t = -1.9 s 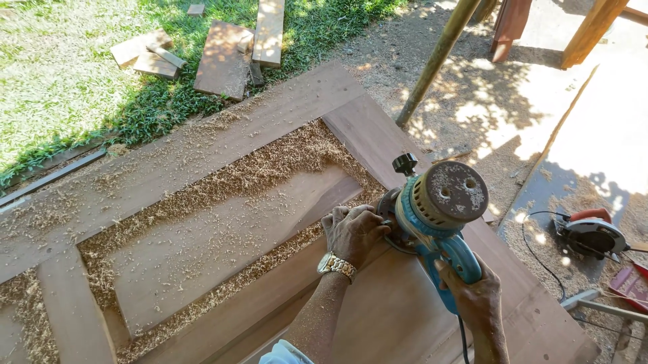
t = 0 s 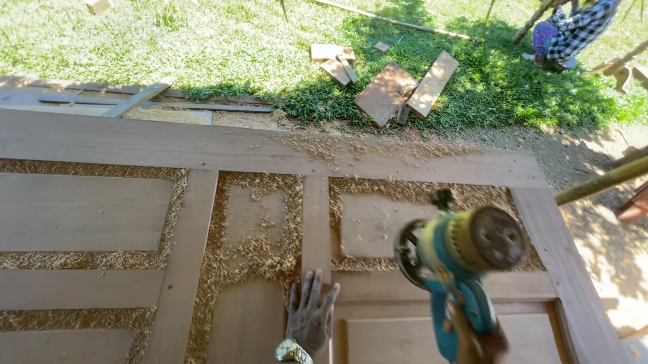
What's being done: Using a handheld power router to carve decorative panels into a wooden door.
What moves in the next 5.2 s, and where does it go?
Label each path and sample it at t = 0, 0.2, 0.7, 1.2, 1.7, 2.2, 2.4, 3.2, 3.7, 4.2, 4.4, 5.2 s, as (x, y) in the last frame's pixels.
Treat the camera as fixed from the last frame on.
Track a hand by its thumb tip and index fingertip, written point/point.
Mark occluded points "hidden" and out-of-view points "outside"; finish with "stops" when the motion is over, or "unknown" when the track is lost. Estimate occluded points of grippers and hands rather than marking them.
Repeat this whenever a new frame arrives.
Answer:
teal handheld power router: (458, 258) (375, 190) (332, 167) (329, 171) (329, 172) (342, 168) (339, 168) (335, 172) (335, 179) (337, 191) (338, 194) (340, 218)
right hand: (437, 295)/(442, 283) (371, 231)/(376, 227) (329, 205)/(336, 202) (327, 206)/(334, 204) (328, 209)/(335, 206) (331, 204)/(339, 205) (329, 203)/(336, 204) (327, 209)/(334, 208) (329, 218)/(336, 219) (331, 231)/(339, 228) (331, 235)/(340, 229) (334, 259)/(342, 258)

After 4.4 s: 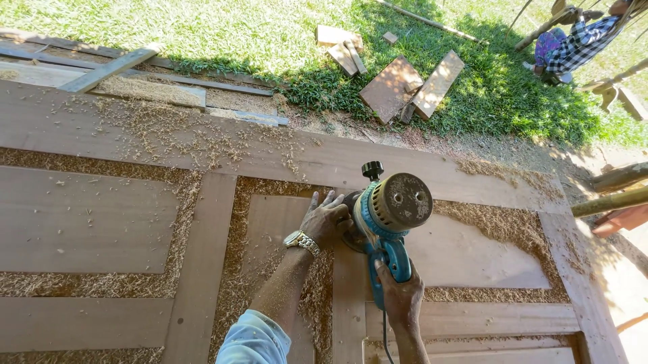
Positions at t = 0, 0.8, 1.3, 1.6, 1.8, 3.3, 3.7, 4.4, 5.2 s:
teal handheld power router: (386, 217) (385, 244) (386, 260) (389, 266) (391, 268) (388, 293) (415, 305) (465, 321) (510, 319)
left hand: (350, 222)/(344, 216) (351, 245)/(345, 238) (350, 261)/(345, 254) (353, 265)/(346, 260) (354, 269)/(347, 265) (356, 300)/(349, 294) (392, 328)/(383, 312) (437, 336)/(429, 324) (476, 324)/(467, 315)
right hand: (379, 262)/(385, 255) (379, 288)/(384, 286) (381, 306)/(386, 300) (384, 313)/(389, 303) (387, 319)/(392, 308) (398, 352)/(403, 333) outside/(435, 342) outside/(493, 357) outside/(539, 351)

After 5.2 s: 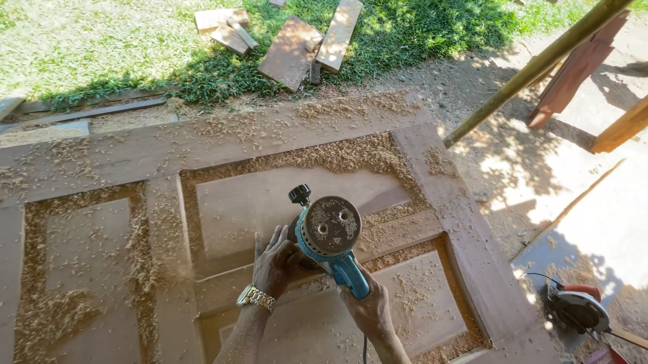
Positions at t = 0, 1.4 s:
teal handheld power router: (326, 238) (395, 217)
left hand: (301, 252)/(295, 248) (368, 237)/(360, 223)
right hand: (340, 287)/(352, 258) (403, 261)/(411, 242)

